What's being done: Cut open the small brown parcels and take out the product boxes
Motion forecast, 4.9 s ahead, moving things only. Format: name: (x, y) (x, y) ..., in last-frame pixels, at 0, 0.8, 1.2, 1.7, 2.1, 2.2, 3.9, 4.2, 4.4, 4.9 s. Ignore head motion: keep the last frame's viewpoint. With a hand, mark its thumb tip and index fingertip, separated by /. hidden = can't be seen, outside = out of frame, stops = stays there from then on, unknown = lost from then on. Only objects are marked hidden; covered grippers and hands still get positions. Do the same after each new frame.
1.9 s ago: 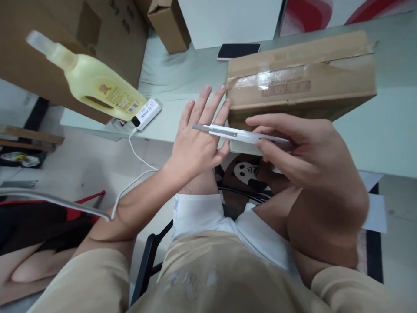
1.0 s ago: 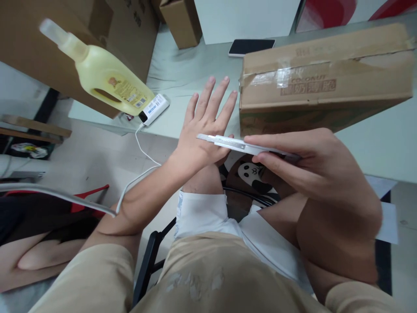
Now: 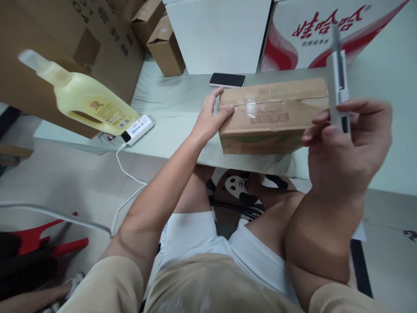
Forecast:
white utility knife: (339, 87) (280, 157) (303, 155) (359, 159) outside outside hidden hidden hidden hidden
brown carton with green print: (272, 115) (287, 124) (288, 131) (289, 133) (283, 126) (283, 124) (232, 108) stops
left hand: (229, 109)/(226, 83) (241, 144)/(223, 97) (241, 146)/(219, 98) (238, 147)/(221, 99) (234, 133)/(225, 95) (234, 129)/(225, 96) (187, 216)/(206, 221) unknown
right hand: (318, 126)/(339, 122) (263, 158)/(260, 152) (291, 156)/(287, 154) (331, 152)/(323, 151) outside outside unknown

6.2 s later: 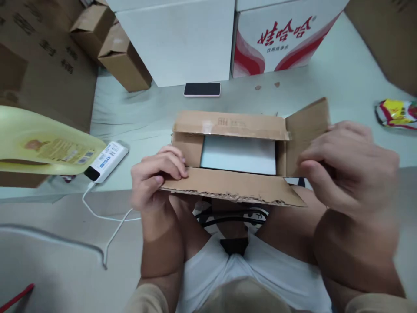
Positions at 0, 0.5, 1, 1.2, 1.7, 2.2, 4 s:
brown carton with green print: (238, 161) (240, 155) (230, 135) (225, 135) (226, 132) (230, 129) (235, 79)
pale blue product box: (238, 155) (215, 153) (182, 163) (195, 154) (192, 155) (226, 147) (338, 223)
left hand: (161, 183)/(179, 185) (166, 191)/(181, 184) (169, 194)/(183, 169) (158, 192)/(169, 171) (156, 181)/(165, 170) (159, 172)/(160, 151) (219, 184)/(218, 151)
right hand: (302, 161)/(300, 172) (236, 171)/(233, 163) (204, 170)/(173, 148) (210, 167)/(189, 136) (198, 148)/(178, 154) (251, 161)/(269, 151) (395, 274)/(339, 225)

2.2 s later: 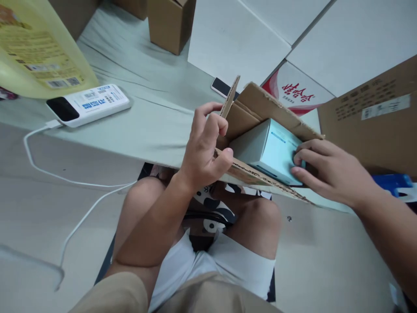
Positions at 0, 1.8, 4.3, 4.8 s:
brown carton with green print: (261, 139) (266, 103) stops
pale blue product box: (270, 151) (310, 228) (339, 107) (301, 176)
left hand: (240, 148)/(236, 130) (261, 178)/(264, 152) outside (267, 198)/(258, 180)
right hand: (292, 168)/(297, 166) (330, 260)/(302, 230) (415, 200)/outside (310, 207)/(310, 197)

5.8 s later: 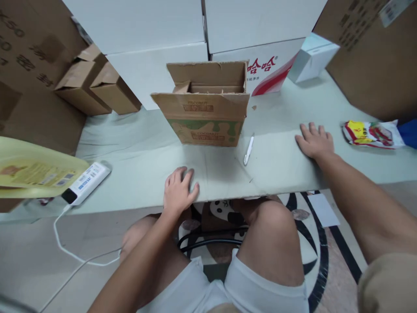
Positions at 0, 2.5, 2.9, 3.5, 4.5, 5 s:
white utility knife: (249, 150) (249, 150) (249, 150) (197, 134) (118, 107) (259, 188)
brown carton with green print: (207, 106) (325, 54) (314, 51) (314, 51) hidden hidden
small plain brown parcel: (117, 89) (117, 89) (117, 89) (117, 89) (118, 107) (153, 154)
left hand: (195, 183)/(192, 171) (206, 166)/(197, 174) (204, 164)/(194, 173) (172, 176)/(165, 187) (151, 170)/(148, 181) (110, 166)/(108, 155)
right hand: (296, 133)/(302, 124) (351, 55)/(323, 73) (273, 141)/(279, 132) (194, 145)/(200, 147) (116, 118)/(114, 108) (235, 177)/(239, 175)

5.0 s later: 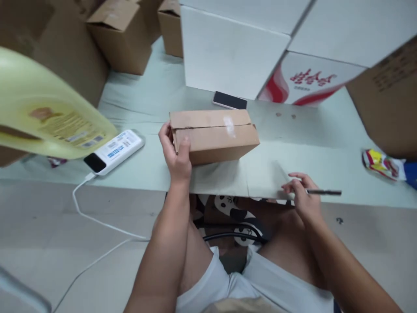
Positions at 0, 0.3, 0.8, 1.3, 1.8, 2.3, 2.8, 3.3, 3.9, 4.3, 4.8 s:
white utility knife: (313, 191) (369, 128) (339, 148) (338, 185) (344, 183) (340, 177) (347, 177) (350, 177) (301, 160) (283, 154) hidden
small plain brown parcel: (214, 136) (268, 156) (273, 159) (275, 161) (273, 157) (274, 157) (273, 157) (269, 155) (270, 155) (260, 156) (276, 166)
left hand: (189, 137)/(173, 123) (246, 160)/(228, 137) (253, 159)/(245, 152) (255, 163)/(246, 155) (251, 160)/(246, 152) (249, 159)/(255, 150) (249, 161)/(251, 152) (246, 160)/(248, 153) (247, 161)/(230, 145) (245, 163)/(235, 162) (245, 161)/(236, 175)
right hand: (291, 177)/(289, 176) (375, 147)/(373, 151) (370, 181)/(363, 149) (334, 174)/(320, 175) (346, 170)/(342, 170) (358, 162)/(361, 171) (351, 159)/(356, 167) (360, 159)/(355, 156) unknown

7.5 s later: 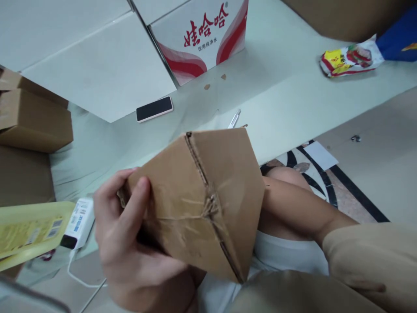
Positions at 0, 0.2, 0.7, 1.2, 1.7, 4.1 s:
small plain brown parcel: hidden hidden (121, 145) (128, 140) stops
yellow WATER product box: hidden hidden (229, 123) (251, 109) (226, 128) (236, 159)

